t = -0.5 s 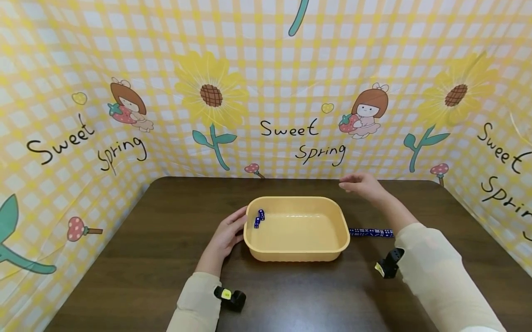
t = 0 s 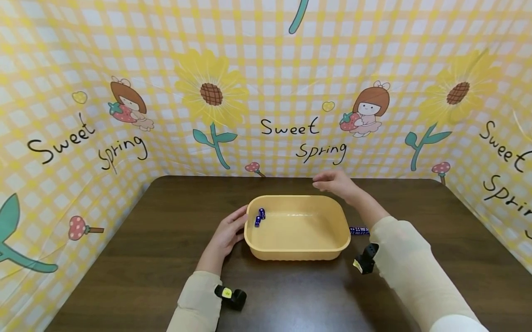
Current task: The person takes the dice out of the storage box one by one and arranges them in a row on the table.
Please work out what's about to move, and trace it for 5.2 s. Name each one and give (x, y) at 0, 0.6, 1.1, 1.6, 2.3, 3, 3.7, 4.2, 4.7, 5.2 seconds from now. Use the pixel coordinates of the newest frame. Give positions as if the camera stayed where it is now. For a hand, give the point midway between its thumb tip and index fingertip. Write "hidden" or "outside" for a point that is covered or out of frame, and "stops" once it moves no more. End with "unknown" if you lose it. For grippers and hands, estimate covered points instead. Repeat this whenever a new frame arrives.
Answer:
small blue die: (263, 216) (263, 216) (263, 216) (263, 216) (263, 216) (261, 217) (261, 220) (259, 224) (259, 226) (262, 219)
right hand: (304, 182) (275, 192) (263, 200) (256, 208) (254, 213) (251, 217) (251, 222) (251, 225) (252, 227) (254, 221)

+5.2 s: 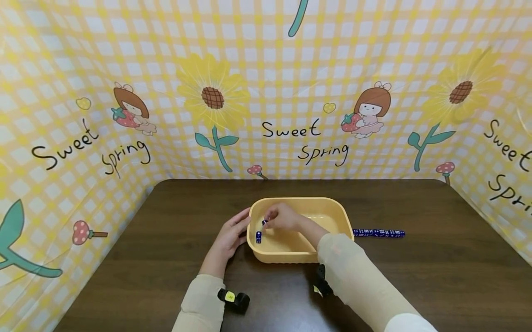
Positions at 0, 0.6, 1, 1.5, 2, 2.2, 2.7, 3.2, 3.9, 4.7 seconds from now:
small blue die: (264, 221) (282, 206) (298, 195) (332, 186) (368, 186) (380, 192) (397, 206) (409, 221) (407, 231) (407, 232)
right hand: (257, 223) (273, 207) (289, 197) (322, 188) (358, 188) (369, 194) (387, 208) (397, 222) (396, 231) (395, 232)

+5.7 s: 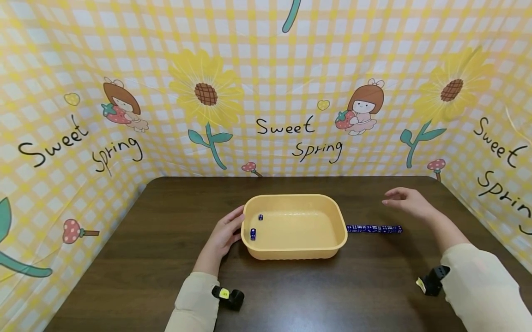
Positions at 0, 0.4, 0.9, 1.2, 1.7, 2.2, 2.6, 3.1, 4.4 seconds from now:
right hand: (374, 197) (361, 189) (340, 185) (321, 184) (298, 187) (277, 193) (261, 201) (248, 213) (245, 229)

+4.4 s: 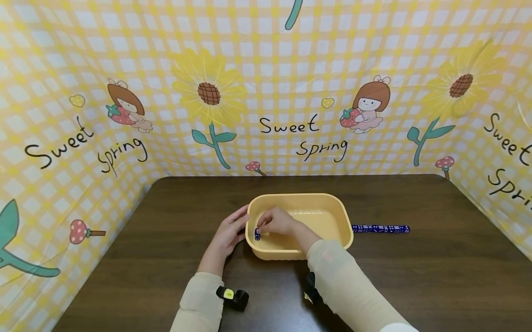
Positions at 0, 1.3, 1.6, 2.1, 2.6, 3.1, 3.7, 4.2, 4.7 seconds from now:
small blue die: (258, 231) (258, 231) (259, 231) (258, 231) (260, 227) (266, 217) (295, 199) (326, 194) (356, 193)
right hand: (249, 229) (250, 229) (249, 229) (250, 230) (251, 228) (258, 217) (284, 199) (316, 194) (346, 193)

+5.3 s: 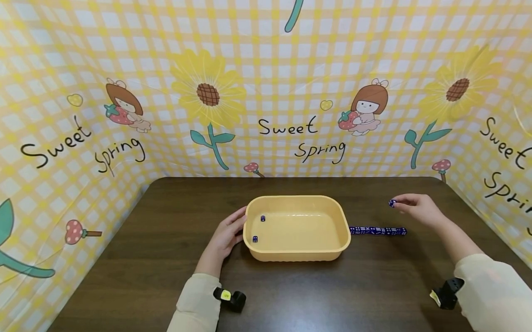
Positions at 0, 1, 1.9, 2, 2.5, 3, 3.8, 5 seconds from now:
small blue die: (392, 203) (411, 228) (409, 231) stops
right hand: (382, 202) (401, 226) (396, 229) (396, 229) (400, 219) (395, 199) (356, 180) (288, 188)

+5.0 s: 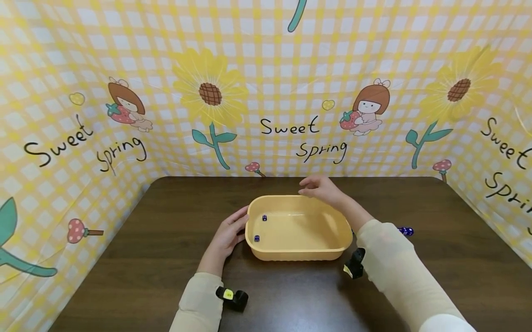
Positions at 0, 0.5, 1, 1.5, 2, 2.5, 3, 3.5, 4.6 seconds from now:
small blue die: (264, 219) (264, 219) (264, 219) (264, 219) (264, 220) (263, 224) (265, 221) (272, 212) (332, 187)
right hand: (290, 188) (269, 199) (257, 209) (254, 215) (253, 220) (255, 224) (256, 222) (262, 212) (321, 187)

